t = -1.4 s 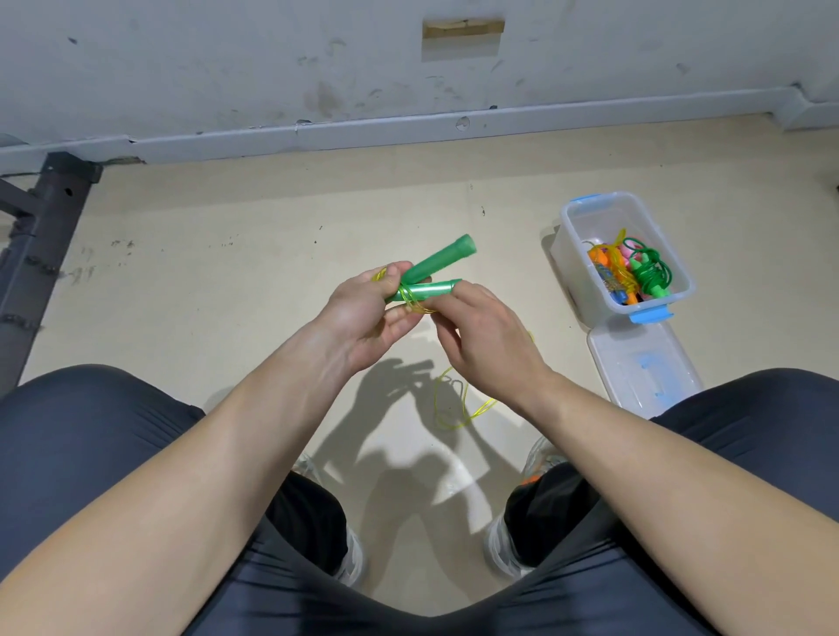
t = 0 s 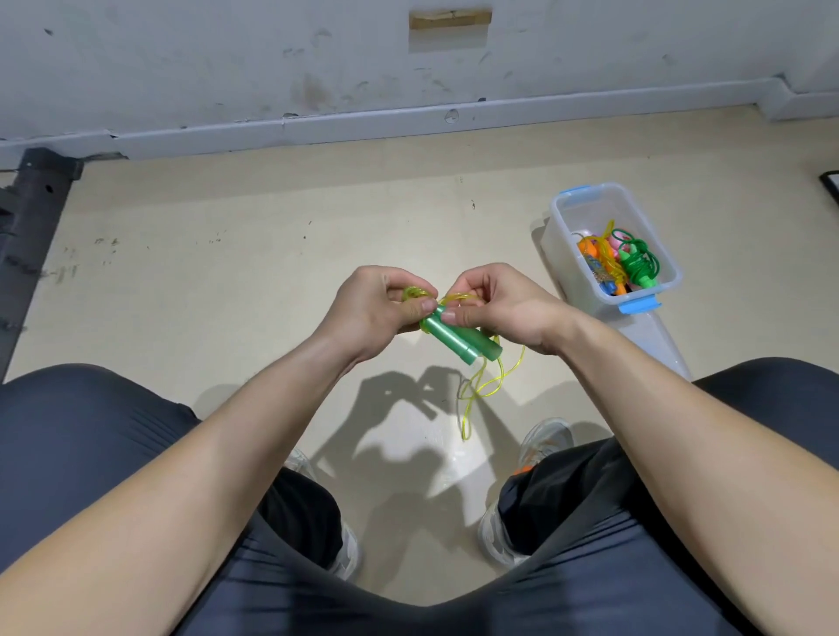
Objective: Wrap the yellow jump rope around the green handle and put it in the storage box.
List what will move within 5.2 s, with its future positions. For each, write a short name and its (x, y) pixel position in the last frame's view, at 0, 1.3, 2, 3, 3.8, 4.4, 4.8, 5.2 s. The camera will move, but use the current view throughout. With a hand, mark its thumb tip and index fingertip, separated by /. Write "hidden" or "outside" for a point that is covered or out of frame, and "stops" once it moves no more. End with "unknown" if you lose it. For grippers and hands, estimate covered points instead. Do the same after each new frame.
yellow jump rope with green handles: (452, 332) (430, 280) (429, 300) (432, 340) (429, 258) (435, 334) (437, 276) (444, 281)
left hand: (429, 306)/(432, 298) (411, 285)/(416, 278) (415, 289)/(420, 282) (411, 312)/(421, 304) (398, 258)/(400, 250) (415, 309)/(425, 300) (412, 265)/(416, 256) (411, 269)/(417, 258)
right hand: (439, 318)/(448, 315) (431, 312)/(443, 336) (448, 300)/(444, 301) (454, 309)/(484, 332) (426, 302)/(418, 327) (459, 314)/(451, 333) (435, 299)/(435, 306) (448, 311)/(452, 319)

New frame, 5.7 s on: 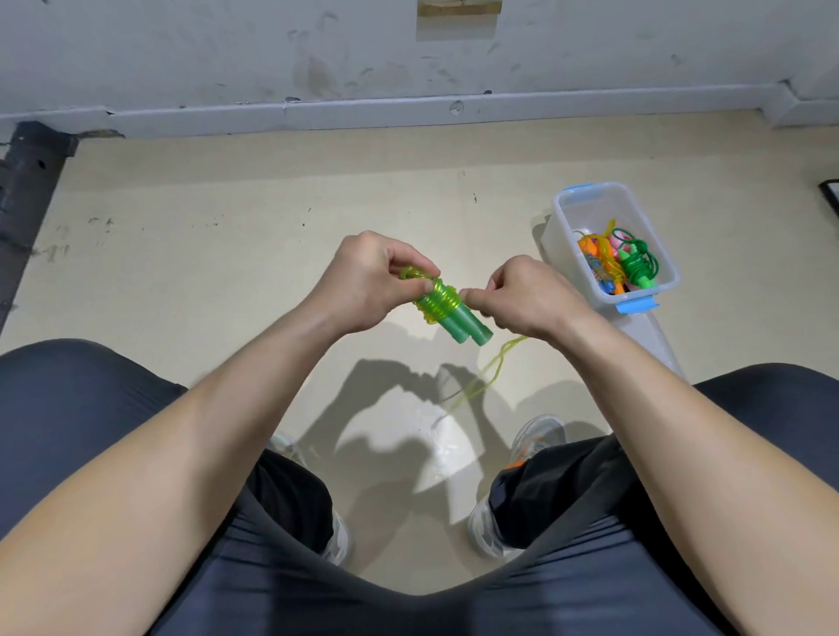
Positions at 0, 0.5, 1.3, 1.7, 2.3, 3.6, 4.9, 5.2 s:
yellow jump rope with green handles: (446, 308) (432, 254) (438, 282) (423, 268) (433, 248) (450, 260) (435, 302) (431, 319)
left hand: (429, 285)/(437, 275) (408, 244)/(412, 233) (408, 267)/(415, 258) (398, 250)/(403, 241) (399, 242)/(402, 233) (417, 253)/(420, 244) (445, 301)/(445, 311) (442, 313)/(444, 323)
right hand: (464, 292)/(496, 315) (446, 268)/(462, 271) (455, 304)/(500, 305) (469, 273)/(454, 287) (447, 272)/(463, 294) (480, 251)/(488, 268) (457, 287)/(475, 299) (473, 297)/(478, 306)

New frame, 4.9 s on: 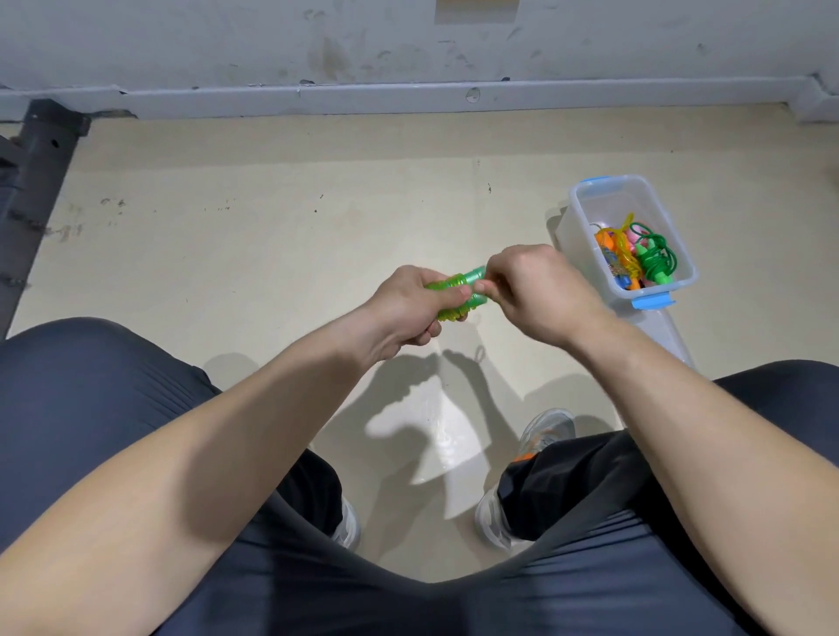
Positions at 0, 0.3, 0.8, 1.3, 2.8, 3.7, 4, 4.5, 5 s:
yellow jump rope with green handles: (455, 291) (450, 308) (435, 327) (424, 317) (434, 307) (418, 309) (427, 311) (437, 303) (448, 299)
left hand: (466, 291)/(464, 300) (462, 302)/(463, 313) (450, 325)/(447, 332) (447, 308)/(442, 324) (399, 225)/(425, 254) (434, 305)/(432, 261) (447, 289)/(456, 262) (447, 243)/(455, 252) (433, 231)/(463, 256)
right hand: (478, 277)/(496, 288) (494, 287)/(499, 296) (481, 308)/(489, 311) (458, 292)/(472, 297) (453, 273)/(477, 311) (509, 286)/(485, 298) (479, 268)/(467, 254) (497, 205)/(473, 235) (513, 213)/(494, 235)

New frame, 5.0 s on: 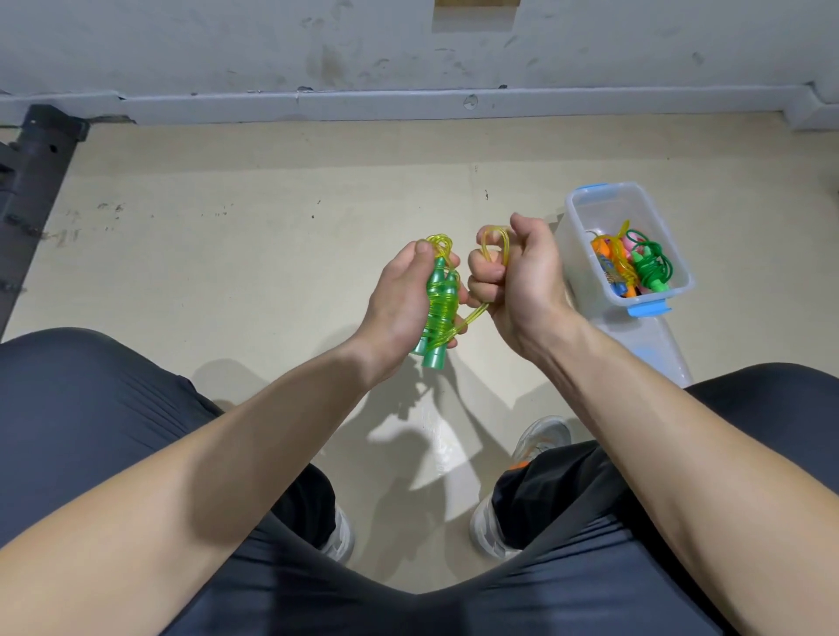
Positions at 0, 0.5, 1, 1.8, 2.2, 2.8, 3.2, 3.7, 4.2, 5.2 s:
yellow jump rope with green handles: (440, 308) (439, 301) (440, 299) (450, 304) (455, 303) (472, 302) (470, 306) (483, 319) (473, 317) (447, 296)
left hand: (425, 240)/(455, 266) (423, 238)/(431, 245) (422, 237)/(433, 242) (440, 245)/(451, 245) (440, 249)/(454, 254) (451, 255)/(458, 261) (450, 257)/(459, 268) (441, 257)/(458, 270) (419, 247)/(426, 261) (424, 275)/(410, 299)
right hand: (505, 222)/(486, 245) (471, 246)/(470, 246) (466, 246)/(454, 252) (448, 244)/(454, 252) (462, 235)/(468, 246) (458, 235)/(468, 245) (459, 237)/(463, 248) (434, 250)/(442, 236) (455, 253)/(458, 281) (437, 297)/(453, 309)

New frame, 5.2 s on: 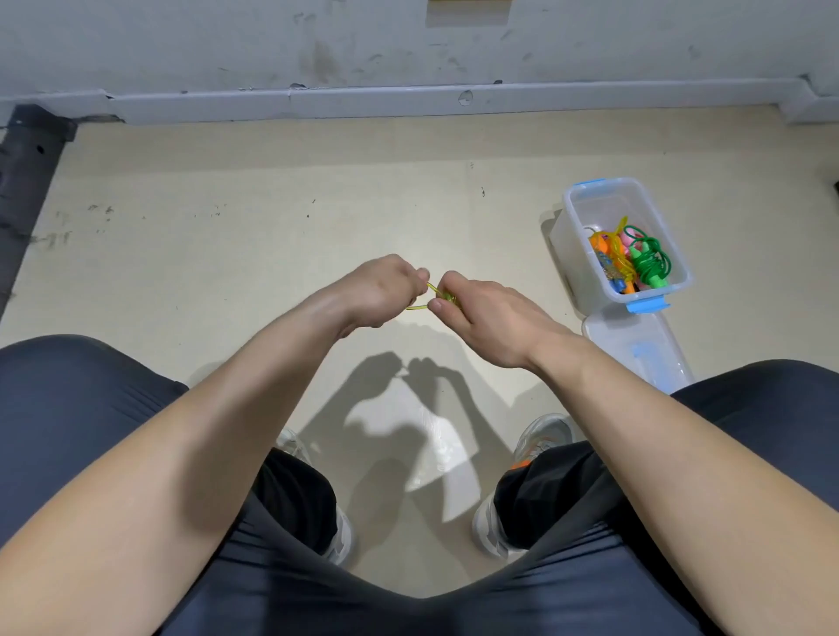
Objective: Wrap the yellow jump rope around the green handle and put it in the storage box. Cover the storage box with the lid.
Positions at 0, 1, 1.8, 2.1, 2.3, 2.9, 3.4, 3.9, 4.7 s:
yellow jump rope with green handles: (447, 298) (462, 327) (582, 187) (662, 178) (664, 207) (628, 251) (634, 261) stops
clear lid with blue handle: (640, 351) (640, 351) (640, 351) (640, 351) (640, 351) (640, 351) (640, 351) (651, 365) (758, 374)
left hand: (423, 276)/(410, 301) (449, 250)/(452, 259) (557, 92)/(569, 103) (622, 115)/(617, 122) (636, 152)/(638, 151) (603, 226)/(601, 222) (611, 242)/(608, 245) (602, 352)/(599, 331) (702, 318)/(680, 299)
right hand: (437, 299)/(453, 310) (429, 293)/(445, 292) (570, 208)/(567, 184) (659, 192)/(661, 183) (658, 218)/(667, 213) (631, 259)/(646, 253) (671, 271)/(672, 273) (672, 414)/(688, 421) (790, 457)/(800, 457)

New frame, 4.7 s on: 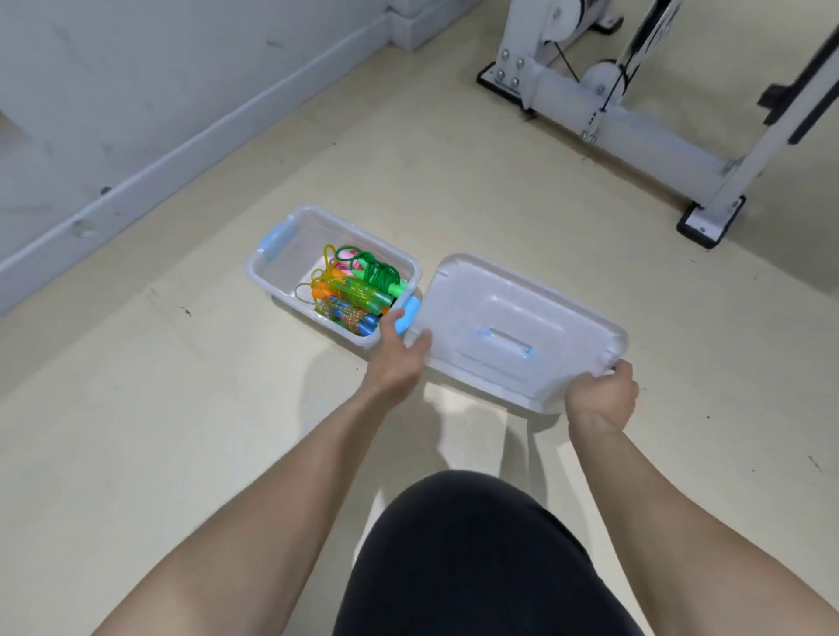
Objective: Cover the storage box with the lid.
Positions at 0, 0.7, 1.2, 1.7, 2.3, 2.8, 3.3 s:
clear storage box with blue latches: (334, 278) (334, 278) (329, 291) (171, 420) (164, 438) (167, 435) (145, 424)
clear lid with blue handle: (514, 336) (325, 274) (325, 277) (156, 411) (145, 433) (149, 430) (126, 419)
left hand: (429, 332)/(407, 317) (245, 255)/(248, 247) (249, 269)/(253, 264) (61, 461)/(69, 486) (52, 484)/(56, 514) (55, 482)/(62, 500) (37, 487)/(36, 491)
right hand: (590, 380)/(597, 368) (399, 306)/(419, 297) (387, 291)/(388, 291) (236, 348)/(253, 355) (224, 369)/(248, 381) (225, 367)/(254, 372) (229, 365)/(229, 360)

